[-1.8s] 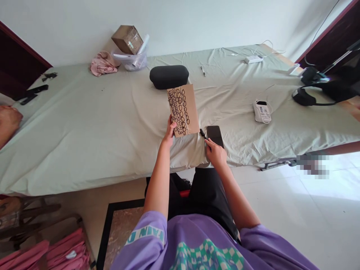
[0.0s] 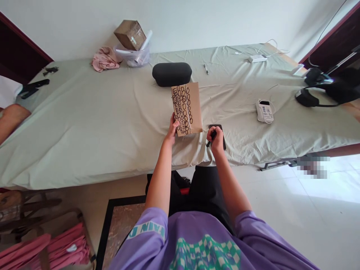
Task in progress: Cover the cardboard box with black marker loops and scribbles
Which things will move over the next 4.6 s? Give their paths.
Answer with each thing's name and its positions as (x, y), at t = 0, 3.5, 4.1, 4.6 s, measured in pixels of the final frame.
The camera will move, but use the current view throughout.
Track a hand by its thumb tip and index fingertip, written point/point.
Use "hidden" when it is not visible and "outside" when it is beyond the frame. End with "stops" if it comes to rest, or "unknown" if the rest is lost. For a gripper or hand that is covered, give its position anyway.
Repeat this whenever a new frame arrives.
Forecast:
cardboard box with black scribbles: (187, 110) (186, 108) (180, 106) (187, 108)
black marker: (211, 139) hidden (206, 133) (206, 133)
smartphone: (217, 137) (202, 146) (182, 148) hidden
black marker cap: (209, 144) hidden (202, 124) (202, 124)
right hand: (217, 123)/(211, 135) (210, 139)/(203, 142) (181, 145)/(188, 136) unknown

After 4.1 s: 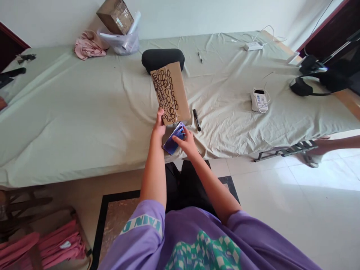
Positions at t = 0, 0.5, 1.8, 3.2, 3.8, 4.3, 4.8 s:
cardboard box with black scribbles: (171, 94) (178, 96) (174, 93) (180, 112) (181, 112) (183, 98) (184, 99)
smartphone: (174, 139) hidden (216, 119) stops
left hand: (163, 108)/(169, 103) (167, 109)/(170, 102) (157, 107)/(169, 106) (159, 110)/(170, 120) unknown

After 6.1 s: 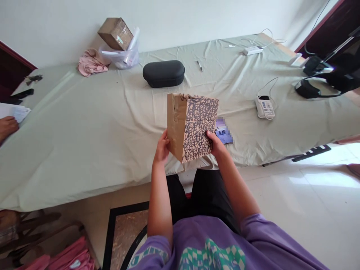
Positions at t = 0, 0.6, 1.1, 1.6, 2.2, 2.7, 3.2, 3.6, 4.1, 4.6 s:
cardboard box with black scribbles: (191, 127) (189, 121) (185, 119) (182, 108) (182, 111) (184, 112) (183, 112) (183, 111) (182, 110) (180, 108)
black marker: hidden (215, 134) hidden hidden (202, 126) (204, 125) (206, 130) (211, 140) (220, 129) (211, 134)
black marker cap: hidden hidden hidden hidden (200, 123) (203, 122) (202, 126) (205, 129) stops
left hand: (169, 137)/(170, 126) (182, 140)/(175, 127) (181, 138)/(177, 131) (168, 121)/(169, 117) (178, 126)/(174, 115) (177, 127)/(176, 117) (178, 127)/(176, 119) (177, 126)/(175, 117) (178, 126)/(177, 119) (178, 126)/(177, 120)
right hand: (205, 131)/(197, 125) (189, 140)/(191, 131) (189, 138)/(192, 122) (188, 136)/(192, 114) (199, 127)/(202, 124) (205, 126)/(202, 127) (203, 134)/(207, 122) (206, 130)/(203, 123) (205, 117)/(199, 116) (196, 127)/(198, 131)

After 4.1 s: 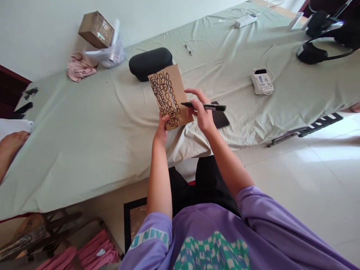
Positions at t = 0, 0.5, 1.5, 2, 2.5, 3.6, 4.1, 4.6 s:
black marker: (205, 106) (199, 116) (198, 115) (203, 117) (230, 133) (201, 117) (198, 114) (208, 120)
black marker cap: (198, 114) (198, 114) (198, 114) (198, 114) (198, 114) (196, 113) (195, 111) (205, 125)
right hand: (190, 98)/(185, 99) (185, 112)/(187, 115) (181, 113)/(185, 117) (187, 110)/(189, 114) (229, 136)/(224, 125) (205, 122)/(202, 115) (198, 115)/(198, 114) (211, 111)/(207, 118)

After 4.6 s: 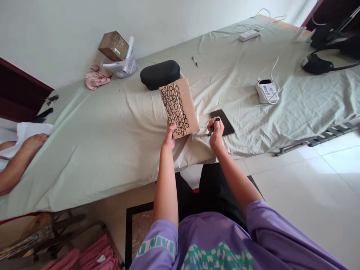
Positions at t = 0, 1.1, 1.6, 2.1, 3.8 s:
cardboard box with black scribbles: (179, 108) (180, 110) (181, 111) (181, 113) (190, 126)
black marker: (213, 127) (207, 132) (206, 126) (210, 115) hidden
black marker cap: (210, 133) hidden (206, 115) (208, 112) hidden
right hand: (217, 120)/(212, 126) (203, 105)/(205, 119) (202, 114)/(203, 117) (199, 120)/(195, 113) (208, 116)/(198, 118)

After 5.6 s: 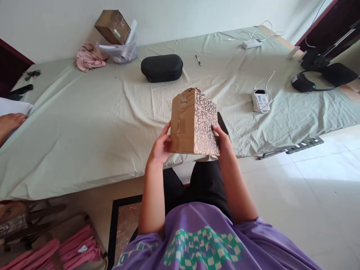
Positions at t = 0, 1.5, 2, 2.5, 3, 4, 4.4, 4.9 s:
cardboard box with black scribbles: (195, 123) (201, 143) (198, 128) (183, 114) (177, 114) (178, 117) (178, 116) (176, 114)
black marker: (206, 118) (206, 118) (206, 118) (206, 118) (202, 118) (208, 134) (224, 122) (205, 130)
black marker cap: (205, 115) (205, 115) (205, 115) (205, 115) (201, 115) (199, 123) (199, 123) hidden
left hand: (174, 131)/(175, 122) (182, 154)/(176, 124) (183, 147)/(171, 121) (189, 139)/(171, 113) (186, 138)/(168, 114) (186, 139)/(169, 117) stops
right hand: (209, 125)/(208, 119) (221, 130)/(206, 127) (210, 130)/(203, 127) (191, 117)/(185, 116) (198, 120)/(202, 118) (201, 130)/(201, 116) (212, 116)/(207, 108) (187, 126)/(187, 134)

